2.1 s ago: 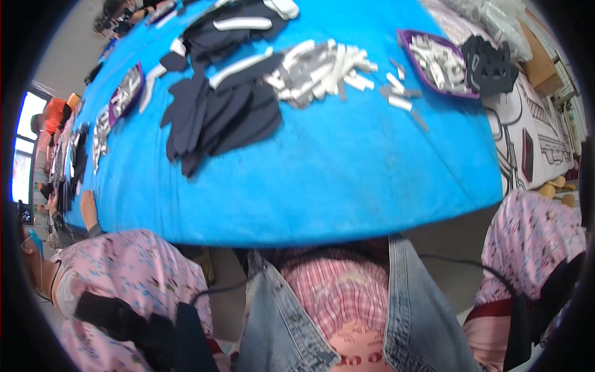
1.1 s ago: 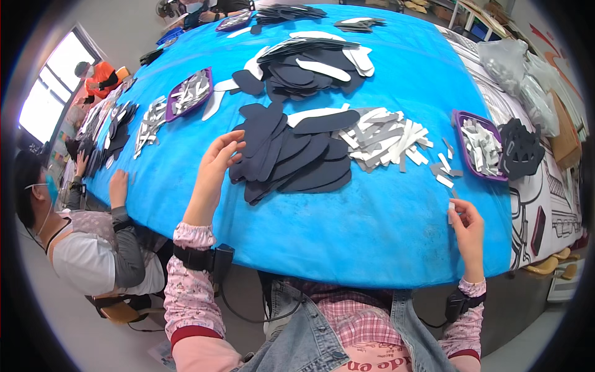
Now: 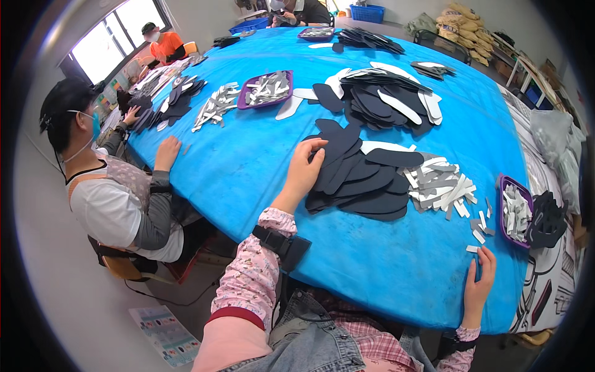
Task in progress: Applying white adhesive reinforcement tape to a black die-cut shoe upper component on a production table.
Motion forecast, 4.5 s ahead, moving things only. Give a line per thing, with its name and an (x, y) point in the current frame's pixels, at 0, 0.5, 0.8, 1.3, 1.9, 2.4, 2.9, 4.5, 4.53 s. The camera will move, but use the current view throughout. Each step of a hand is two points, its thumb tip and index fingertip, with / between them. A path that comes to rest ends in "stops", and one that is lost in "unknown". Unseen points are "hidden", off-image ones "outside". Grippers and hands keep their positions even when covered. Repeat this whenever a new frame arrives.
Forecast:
left hand: (323, 153)/(326, 141) (318, 149)/(320, 135) (300, 140)/(299, 131) (294, 139)/(295, 131) (295, 139)/(297, 130) (296, 139)/(299, 130) (296, 140)/(299, 131) (235, 111)/(238, 106) (234, 104)/(238, 99)

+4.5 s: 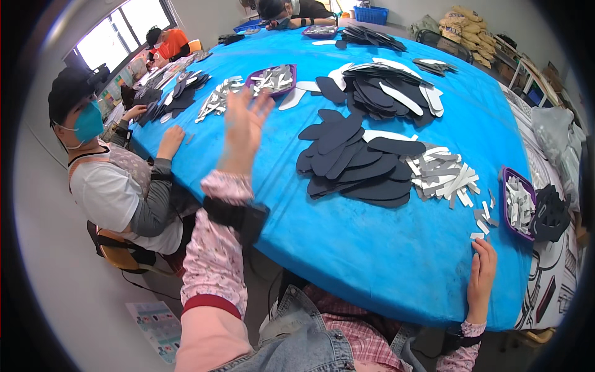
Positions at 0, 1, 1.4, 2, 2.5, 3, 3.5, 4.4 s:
black die-cut shoe upper: hidden hidden hidden (289, 163) (234, 202) (231, 182) (238, 137) (369, 211)
left hand: (238, 92)/(243, 89) (369, 160)/(388, 163) (391, 219)/(383, 227) (307, 152)/(324, 154) (270, 215)/(274, 213) (250, 215)/(243, 189) (180, 151)/(187, 136) (352, 175)/(363, 153)
right hand: (475, 256)/(475, 246) (477, 257)/(476, 247) (477, 258)/(475, 249) (475, 259)/(472, 253) (479, 259)/(473, 251) (479, 258)/(474, 250) (475, 257)/(474, 249) (474, 241)/(471, 231)

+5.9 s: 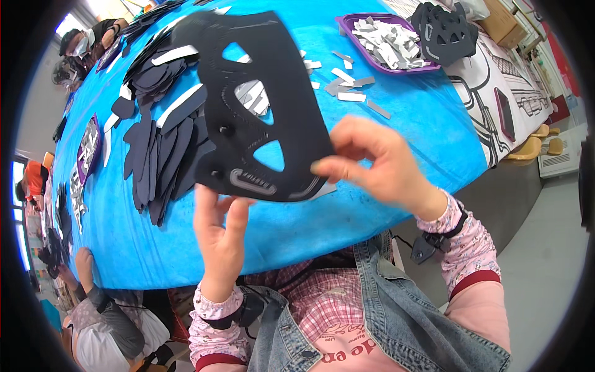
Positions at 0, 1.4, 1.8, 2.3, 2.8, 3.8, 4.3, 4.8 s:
black die-cut shoe upper: (260, 110) (305, 172) (335, 139) (296, 202) (288, 195) stops
left hand: (228, 195)/(235, 166) (215, 217)/(225, 181) (301, 263)/(266, 201) (241, 228)/(204, 201) (227, 226)/(187, 199) (247, 246)/(236, 235) stops
right hand: (322, 175)/(325, 159) (381, 138)/(370, 138) (413, 119)/(390, 113) (359, 185)/(358, 181) (349, 196)/(359, 195) (367, 188)/(371, 190) (362, 190)/(370, 195) (361, 189)/(371, 194)

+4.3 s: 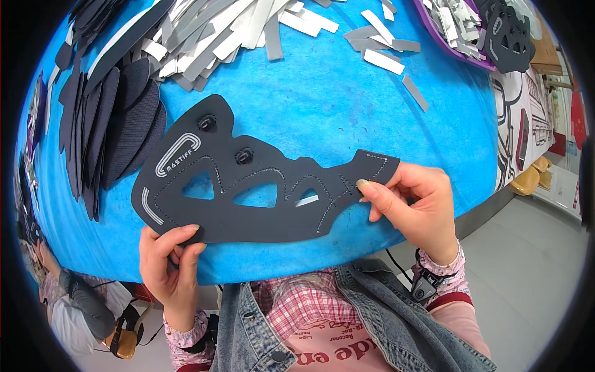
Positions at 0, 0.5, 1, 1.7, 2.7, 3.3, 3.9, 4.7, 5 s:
black die-cut shoe upper: (260, 189) (262, 188) (261, 188) (257, 185) (198, 160) (136, 128) (157, 137) (153, 134) (167, 141)
long white-and-gray tape strip: hidden hidden hidden hidden hidden (261, 27) (254, 228) (248, 205) (257, 216)
left hand: (202, 241)/(189, 230) (204, 241)/(192, 229) (204, 240)/(192, 227) (204, 235)/(194, 221) (112, 222)/(86, 187) (91, 231)/(76, 199) (98, 239)/(80, 199) (97, 245)/(80, 203) (103, 241)/(86, 199)
right hand: (363, 192)/(371, 200) (363, 192)/(373, 201) (362, 193)/(372, 201) (316, 268)/(317, 218) (420, 107)/(413, 53) (311, 17)/(268, 7) (342, 192)/(318, 186) (298, 221)/(273, 203) (318, 203)/(290, 198)

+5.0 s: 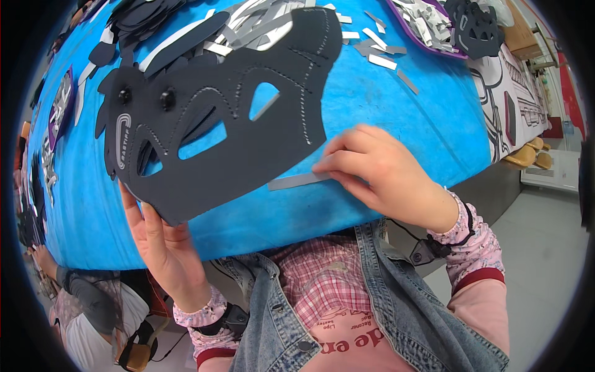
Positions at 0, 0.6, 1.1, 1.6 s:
black die-cut shoe upper: (218, 126) (310, 172) (310, 181) (323, 178)
long white-and-gray tape strip: (299, 180) (320, 177) stops
left hand: (145, 209)/(126, 176) (232, 212)/(187, 177) (268, 254)/(225, 208) (269, 247)/(237, 207)
right hand: (346, 170)/(325, 164) (388, 163)/(380, 174) (374, 175)/(380, 185) (385, 163)/(392, 172)

